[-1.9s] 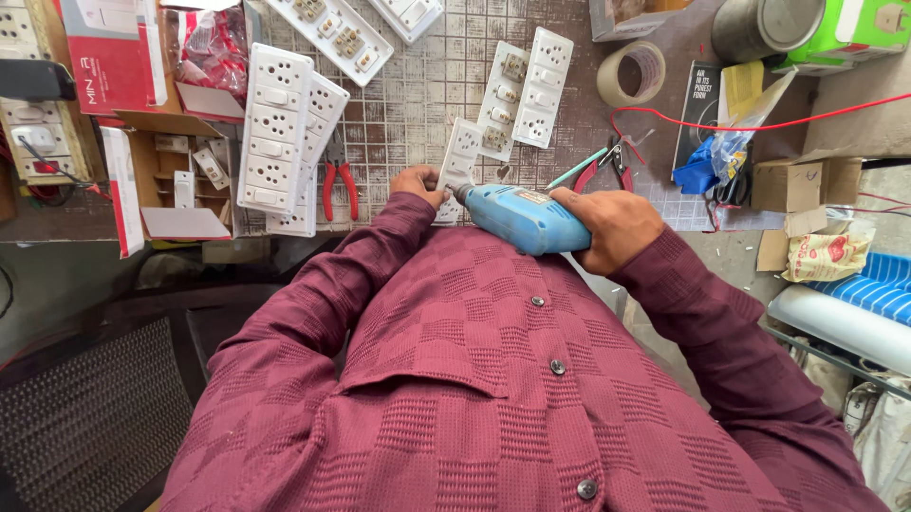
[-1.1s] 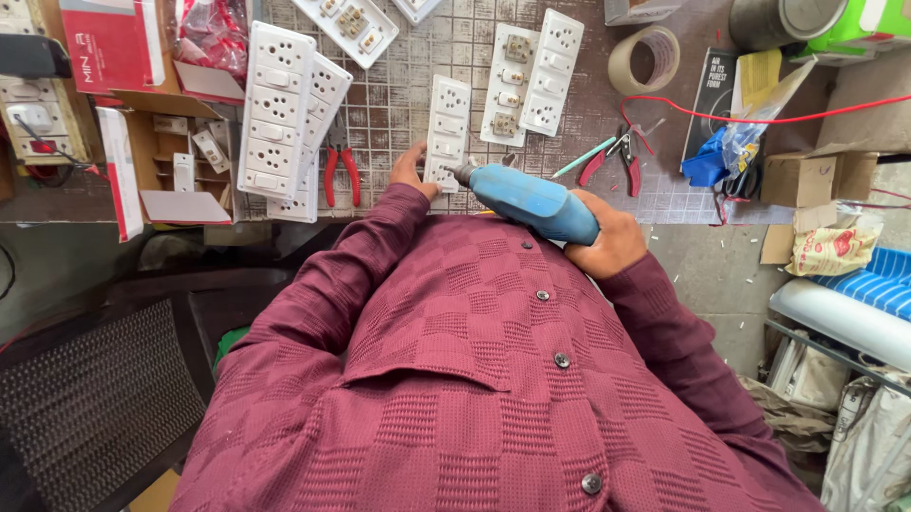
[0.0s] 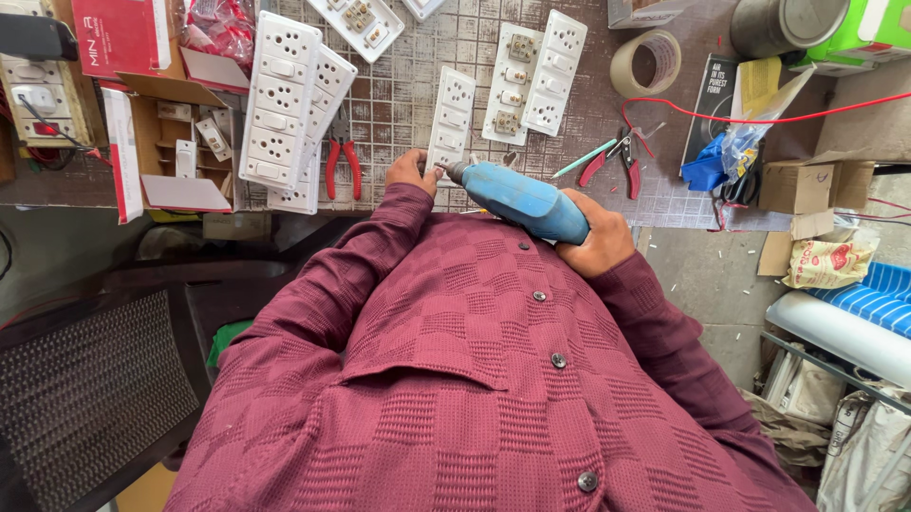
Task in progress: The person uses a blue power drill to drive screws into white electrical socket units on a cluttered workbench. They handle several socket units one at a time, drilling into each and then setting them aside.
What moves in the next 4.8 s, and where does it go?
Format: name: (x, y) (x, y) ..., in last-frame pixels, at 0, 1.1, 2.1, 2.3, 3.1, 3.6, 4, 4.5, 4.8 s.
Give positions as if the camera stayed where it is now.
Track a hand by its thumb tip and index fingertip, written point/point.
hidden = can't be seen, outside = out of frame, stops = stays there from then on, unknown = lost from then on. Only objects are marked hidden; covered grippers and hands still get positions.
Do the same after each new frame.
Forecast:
blue power drill: (524, 201) (521, 188) (546, 215) (550, 212) (532, 219) (540, 214) (550, 212) (588, 207) (585, 228)
short white socket unit: (451, 124) (445, 124) (445, 120) (443, 114) (463, 114) (448, 125) (483, 104) (480, 93) (480, 93)
long white socket unit: (423, 6) (423, 6) (423, 6) (423, 6) (423, 6) (423, 6) (423, 6) outside outside
left hand: (438, 169)/(425, 157) (440, 166)/(426, 156) (455, 171)/(453, 146) (458, 168)/(452, 141) (454, 170)/(456, 141) (453, 176)/(448, 146) (481, 128)/(472, 130) outside outside
right hand: (563, 240)/(556, 192) (559, 230)/(554, 178) (575, 269)/(585, 216) (579, 265)/(588, 210) (582, 258)/(572, 202) (576, 258)/(572, 209) (573, 266)/(587, 218) (589, 267)/(606, 240) (582, 284)/(596, 261)

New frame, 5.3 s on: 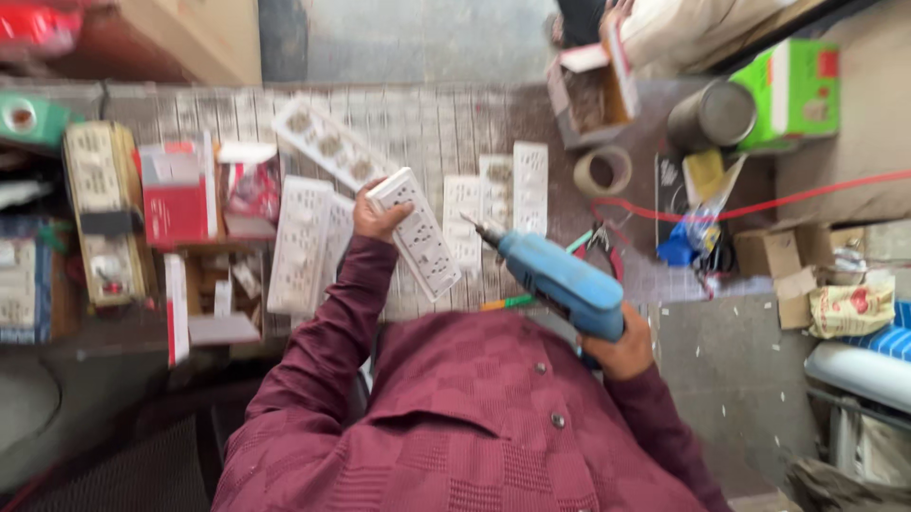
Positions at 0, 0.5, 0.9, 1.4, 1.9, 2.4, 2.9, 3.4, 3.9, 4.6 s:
blue power drill: (561, 282) (525, 281) (526, 277) (527, 277) (528, 285) (537, 274) (531, 273) (533, 279) (528, 270) (528, 281)
long white socket unit: (414, 233) (418, 268) (425, 266) (430, 264) (434, 263) (435, 259) (447, 256) stops
left hand: (410, 202)/(393, 173) (413, 245)/(410, 220) (419, 241)/(417, 223) (423, 238)/(417, 212) (432, 237)/(430, 216) (435, 228)/(412, 203) (438, 227)/(427, 210) (438, 231)/(430, 215) (436, 240)/(423, 212) (438, 242)/(424, 210)
right hand: (583, 336)/(594, 305) (559, 328)/(562, 276) (559, 323)/(562, 273) (559, 322)/(566, 271) (558, 329)/(560, 273) (565, 325)/(572, 266) (565, 324)/(568, 266) (571, 321)/(570, 270) (563, 317)/(565, 259) (566, 326)/(563, 267)

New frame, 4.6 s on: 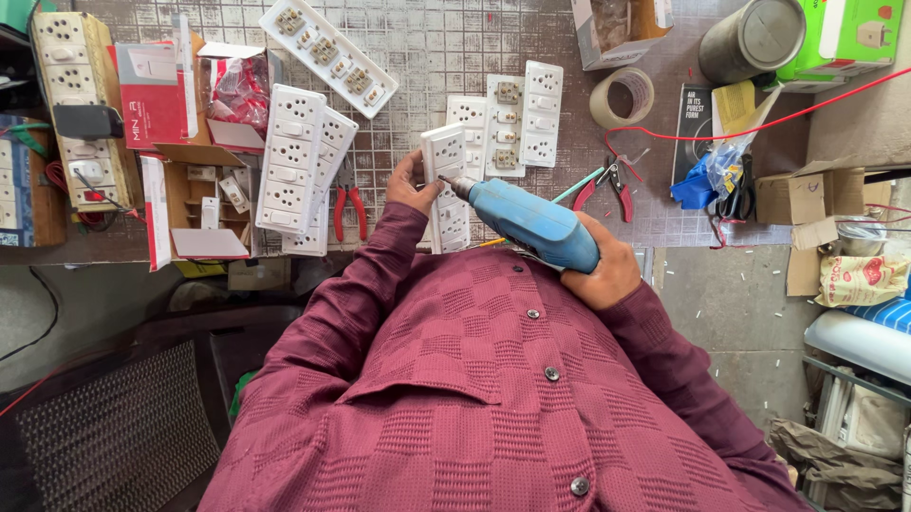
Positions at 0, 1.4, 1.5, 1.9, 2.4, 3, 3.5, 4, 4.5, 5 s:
left hand: (442, 183)/(429, 148) (443, 187)/(435, 156) (443, 187)/(434, 155) (446, 187)/(438, 157) (445, 186)/(433, 153) (448, 184)/(441, 157) (453, 190)/(449, 154) (458, 188)/(444, 153) (450, 197)/(442, 166) (449, 197)/(442, 165)

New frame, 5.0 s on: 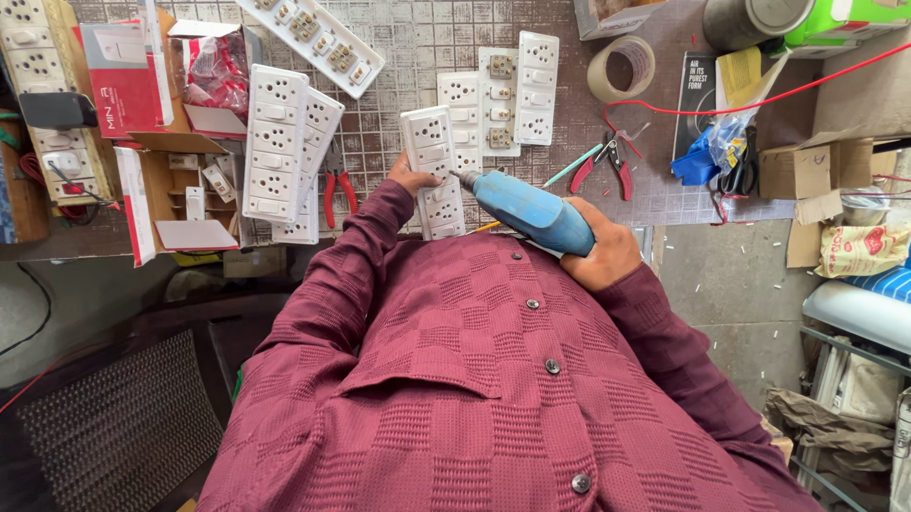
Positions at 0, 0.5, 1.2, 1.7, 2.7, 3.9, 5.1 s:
long white socket unit: (433, 172) (435, 173) (444, 168) stops
left hand: (444, 177)/(436, 144) (449, 179)/(441, 143) (442, 177)/(432, 160) (446, 177)/(441, 159) (449, 178)/(443, 161) (440, 194)/(430, 154) (440, 197)/(426, 156)

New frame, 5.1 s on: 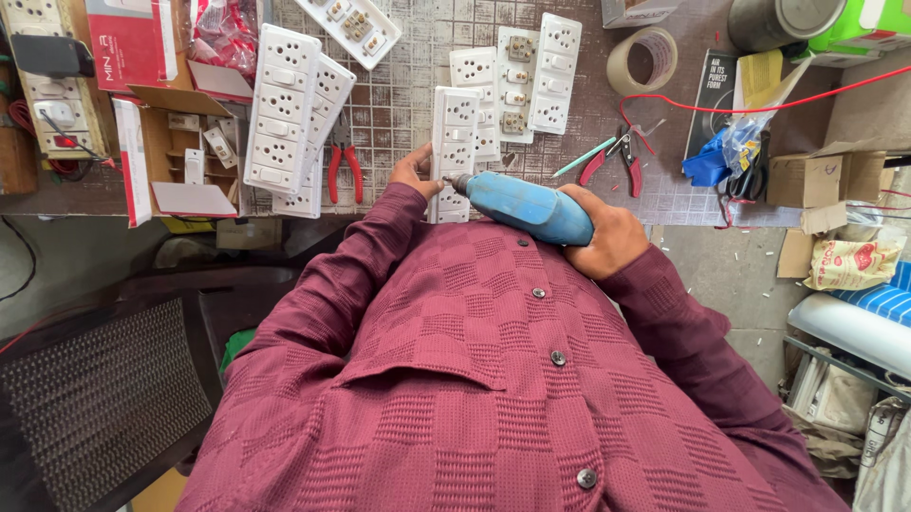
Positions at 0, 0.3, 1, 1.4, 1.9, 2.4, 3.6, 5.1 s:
long white socket unit: (453, 154) (451, 155) (418, 159) (421, 160) (420, 161) (418, 159) (416, 157) (425, 151)
left hand: (442, 181)/(430, 139) (440, 182)/(427, 142) (438, 183)/(426, 158) (440, 185)/(418, 155) (439, 188)/(425, 158) (439, 187)/(422, 158) (433, 200)/(420, 172) (425, 199)/(414, 191)

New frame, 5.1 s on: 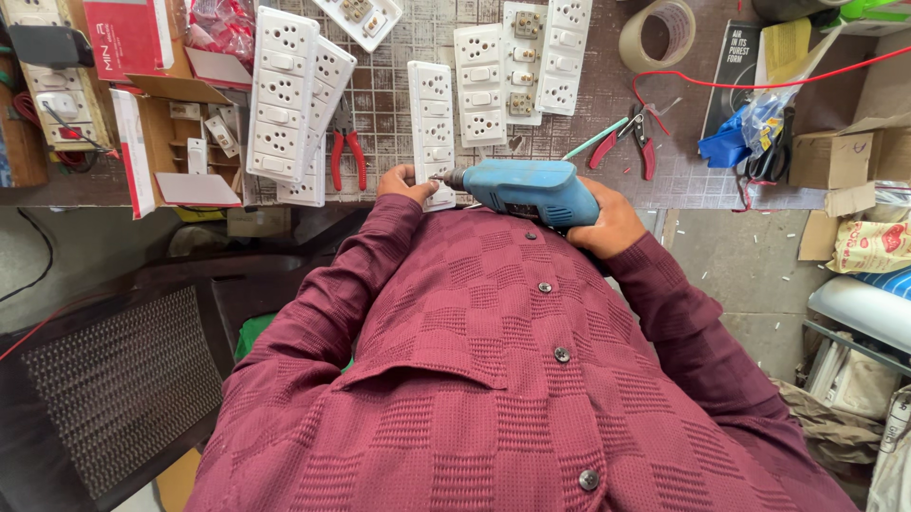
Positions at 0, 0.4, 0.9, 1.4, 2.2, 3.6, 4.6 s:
blue power drill: (528, 191) (523, 188) (533, 185) (532, 194) (532, 193) (541, 209) (544, 185)
long white socket unit: (433, 135) (436, 133) (435, 125) (435, 115) (435, 113) (423, 127) (430, 123)
left hand: (433, 184)/(423, 176) (436, 184)/(424, 172) (435, 194)/(418, 155) (434, 188)/(419, 150) (434, 186)/(421, 150) (441, 197)/(440, 172) (454, 177)/(421, 140)
right hand: (572, 235)/(560, 178) (564, 225)/(555, 168) (572, 234)/(563, 177) (574, 240)/(563, 183) (575, 238)/(565, 180) (576, 257)/(571, 197) (580, 231)/(574, 176)

